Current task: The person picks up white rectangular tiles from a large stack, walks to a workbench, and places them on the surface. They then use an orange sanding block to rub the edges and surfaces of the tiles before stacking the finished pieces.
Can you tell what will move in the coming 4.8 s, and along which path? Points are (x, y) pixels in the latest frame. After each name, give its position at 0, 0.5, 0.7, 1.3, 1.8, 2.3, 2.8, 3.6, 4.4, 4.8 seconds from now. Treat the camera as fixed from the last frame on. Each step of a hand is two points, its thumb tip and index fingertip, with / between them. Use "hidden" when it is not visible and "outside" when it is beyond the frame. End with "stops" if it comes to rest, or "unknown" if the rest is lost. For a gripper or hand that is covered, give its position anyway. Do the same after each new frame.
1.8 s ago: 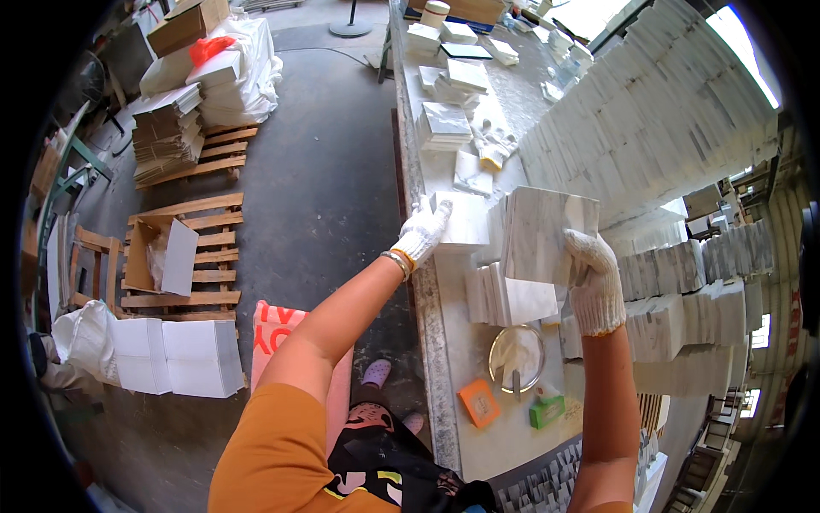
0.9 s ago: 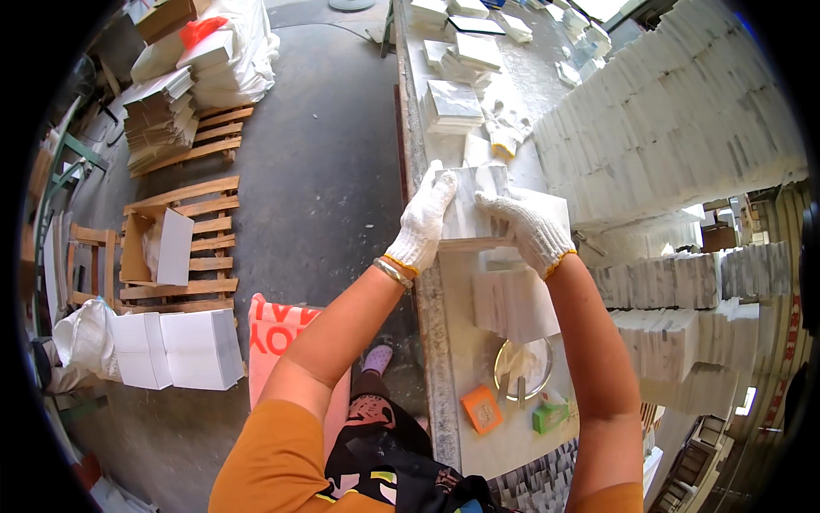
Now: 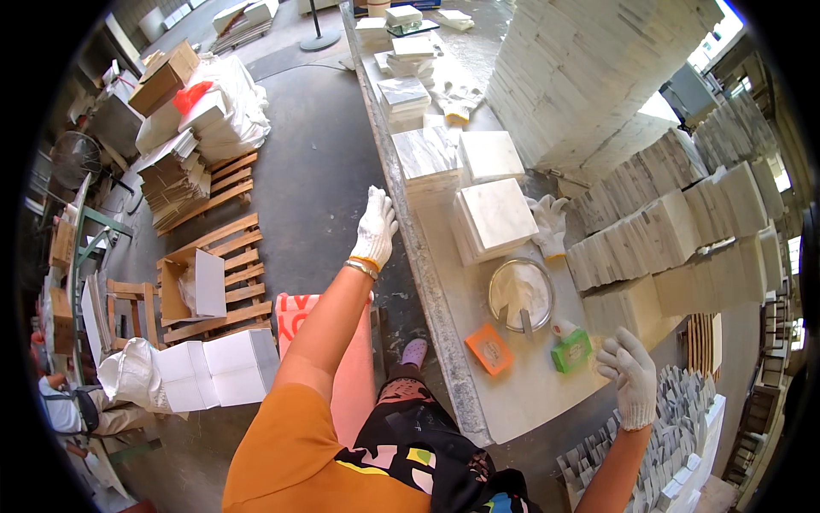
left hand: (369, 189)/(382, 194) (405, 305)/(404, 290) (585, 439)/(591, 411) (598, 505)/(602, 494) outside outside outside outside outside outside
right hand: (624, 354)/(621, 334) outside outside outside outside outside outside outside outside outside

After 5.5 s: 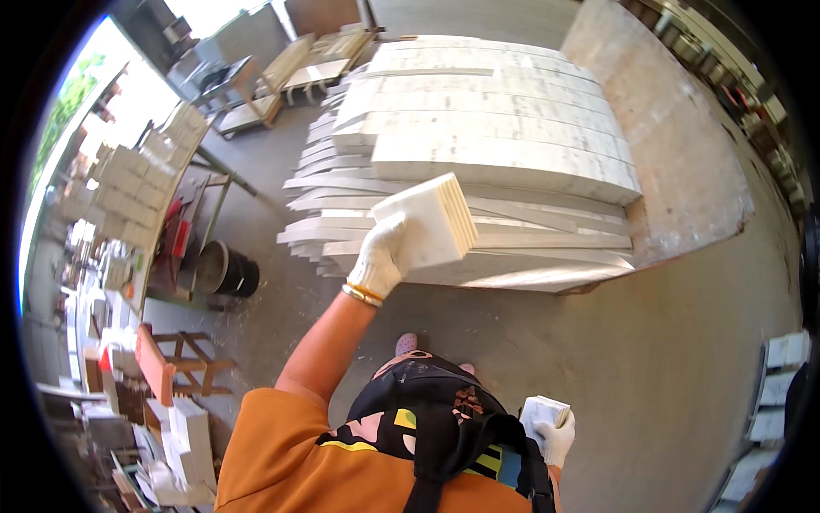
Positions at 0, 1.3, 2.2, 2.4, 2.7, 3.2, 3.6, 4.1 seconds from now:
white marble tile bundle: (429, 222) (198, 434) (139, 382) (128, 362) (111, 336) (96, 286) (98, 280) (100, 279)
white marble tile bundle: (543, 418) (240, 307) (153, 302) (149, 293) (133, 286) (103, 271) (96, 253) (106, 257)
left hand: (399, 222)/(410, 213) (195, 446)/(201, 438) (137, 390)/(141, 385) (124, 369)/(129, 365) (107, 340)/(112, 336) (94, 286)/(98, 283) (97, 279)/(101, 275) (99, 278)/(104, 277)
right hand: (541, 423)/(563, 408) (239, 305)/(242, 300) (154, 297)/(158, 290) (149, 290)/(154, 283) (133, 283)/(139, 274) (102, 268)/(109, 259) (95, 246)/(101, 244) (105, 251)/(110, 251)

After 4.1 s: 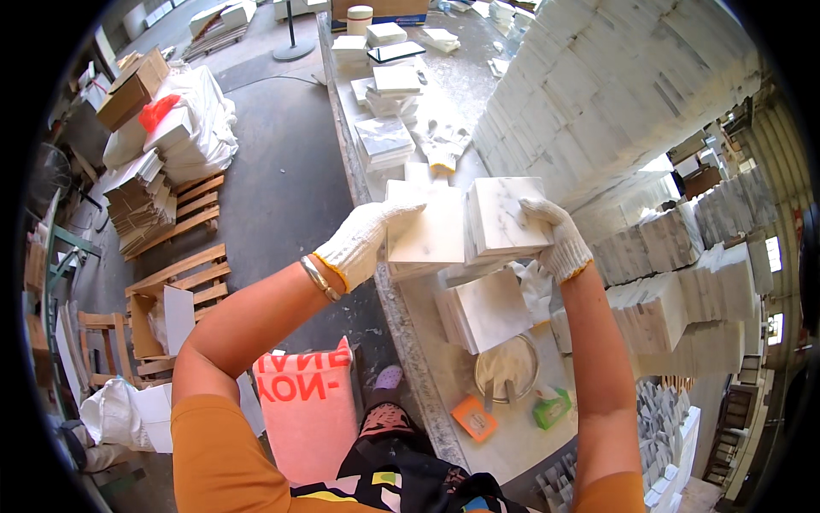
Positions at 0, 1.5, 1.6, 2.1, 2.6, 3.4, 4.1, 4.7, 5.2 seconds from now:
white square marble tile: (495, 309) (495, 309) (495, 309) (495, 309) (495, 309) (476, 439) (463, 475) (448, 469) (446, 462)
left hand: (415, 201)/(420, 204) (374, 405)/(351, 403) (377, 420)/(352, 410) (442, 416)/(433, 366) (488, 332)/(494, 259) (456, 462)/(480, 411) (442, 460)/(448, 457) (427, 473)/(444, 452) (430, 455)/(437, 447)
right hand: (527, 199)/(512, 202) (539, 468)/(526, 467) (515, 469)/(503, 468) (493, 448)/(482, 446) (500, 453)/(491, 450) (487, 455)/(494, 425) (502, 483)/(484, 463) (491, 464)/(469, 448) (487, 461)/(469, 444)

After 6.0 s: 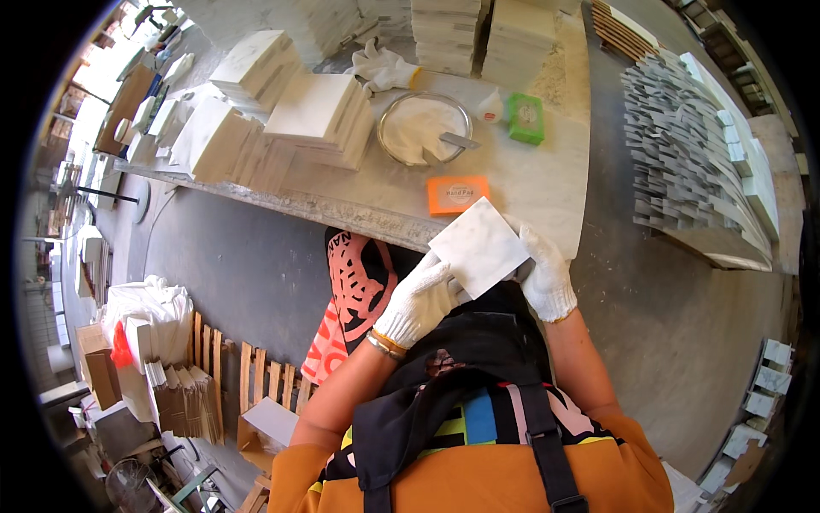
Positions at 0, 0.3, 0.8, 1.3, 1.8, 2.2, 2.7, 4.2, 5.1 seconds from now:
white square marble tile: (479, 248) (466, 249) (387, 293) (390, 290) (363, 277) (305, 318) (280, 347) (325, 263) (460, 278)
left hand: (442, 259)/(463, 240) (403, 238)/(460, 229) (368, 241)/(426, 215) (358, 242)/(417, 211) (331, 270)/(352, 251) (272, 340)/(294, 306) (261, 374)/(271, 341) (332, 289)/(341, 248) (445, 293)/(461, 267)
right hand: (525, 230)/(498, 221) (517, 235)/(493, 223) (436, 327)/(422, 293) (457, 298)/(447, 266) (405, 277)/(393, 257) (335, 304)/(330, 293) (308, 325)/(304, 318) (386, 253)/(382, 242) (502, 268)/(486, 249)

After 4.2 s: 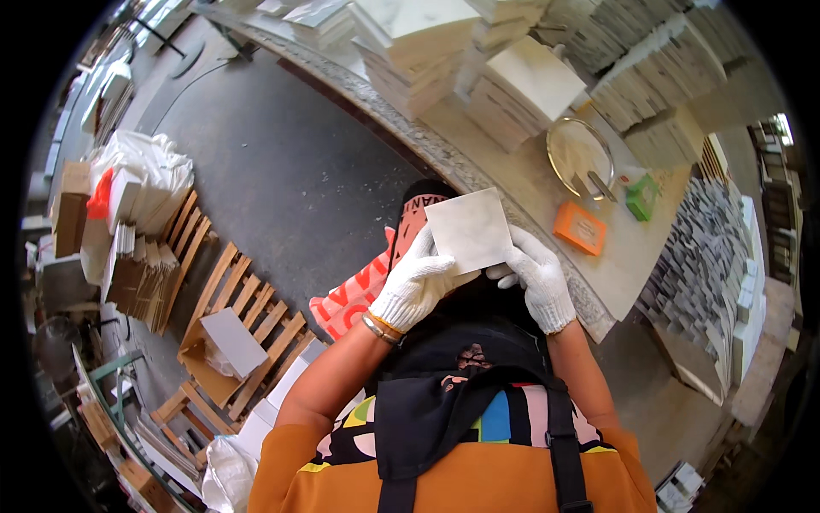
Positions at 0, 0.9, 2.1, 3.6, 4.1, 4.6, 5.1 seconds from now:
white square marble tile: (469, 231) (555, 297) (560, 288) (563, 289) (558, 281) (551, 230) (548, 212)
left hand: (452, 257)/(457, 216) (550, 310)/(551, 289) (555, 307)/(557, 285) (560, 310)/(564, 282) (554, 291)/(555, 265) (549, 253)/(553, 219) (543, 231)/(546, 202)
right hand: (513, 248)/(498, 232) (590, 309)/(574, 283) (599, 320)/(570, 299) (593, 314)/(606, 285) (599, 284)/(590, 262) (630, 242)/(623, 228) (602, 200)/(607, 193)

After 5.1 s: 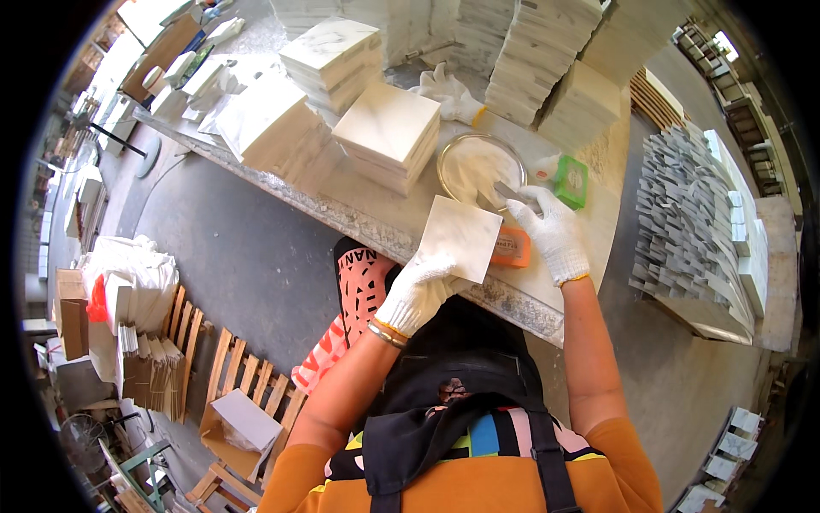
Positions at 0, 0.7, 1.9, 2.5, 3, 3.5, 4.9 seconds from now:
white square marble tile: (460, 239) (461, 230) (261, 255) (217, 118) stops
white square marble tile: (387, 121) (387, 121) (387, 121) (387, 121) (387, 121) (387, 121) (370, 125)
left hand: (449, 262)/(457, 229) (450, 246)/(454, 221) (267, 268)/(268, 252) (209, 120)/(218, 121) (220, 139)/(195, 140) (238, 133)/(199, 121) (328, 317)/(325, 292)
right hand: (514, 205)/(523, 194) (509, 209)/(516, 195) (445, 292)/(441, 277) (416, 267)/(406, 262) (417, 265)/(407, 261) (417, 266)/(406, 264) (374, 171)/(389, 114)

